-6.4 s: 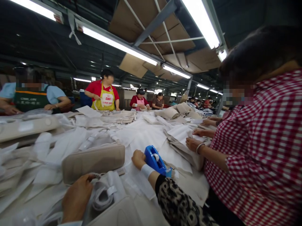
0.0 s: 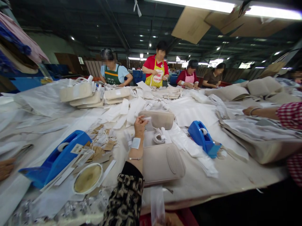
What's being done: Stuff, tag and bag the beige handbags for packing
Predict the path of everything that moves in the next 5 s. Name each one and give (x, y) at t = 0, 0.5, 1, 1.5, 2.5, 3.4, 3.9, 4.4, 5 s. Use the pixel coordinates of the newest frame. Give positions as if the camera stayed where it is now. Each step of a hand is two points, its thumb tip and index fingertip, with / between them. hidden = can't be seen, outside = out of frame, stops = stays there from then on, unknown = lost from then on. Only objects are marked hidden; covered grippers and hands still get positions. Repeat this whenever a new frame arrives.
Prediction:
long white wrapping strip: (157, 202) (147, 121) (142, 119) (146, 139) (148, 155) (166, 214) (158, 219) (153, 206) (148, 149)
beige handbag with wrapped handles: (159, 163) (159, 163) (159, 163) (159, 163) (159, 163) (157, 165) (157, 166) (156, 166) (153, 170)
left hand: (148, 120)/(144, 116) (146, 119)/(143, 114) (141, 119)/(137, 114) (144, 119)/(148, 122) (148, 117)/(151, 119) (152, 167)/(156, 156) (151, 172)/(156, 158) (151, 173)/(156, 159) (144, 165)/(147, 145)

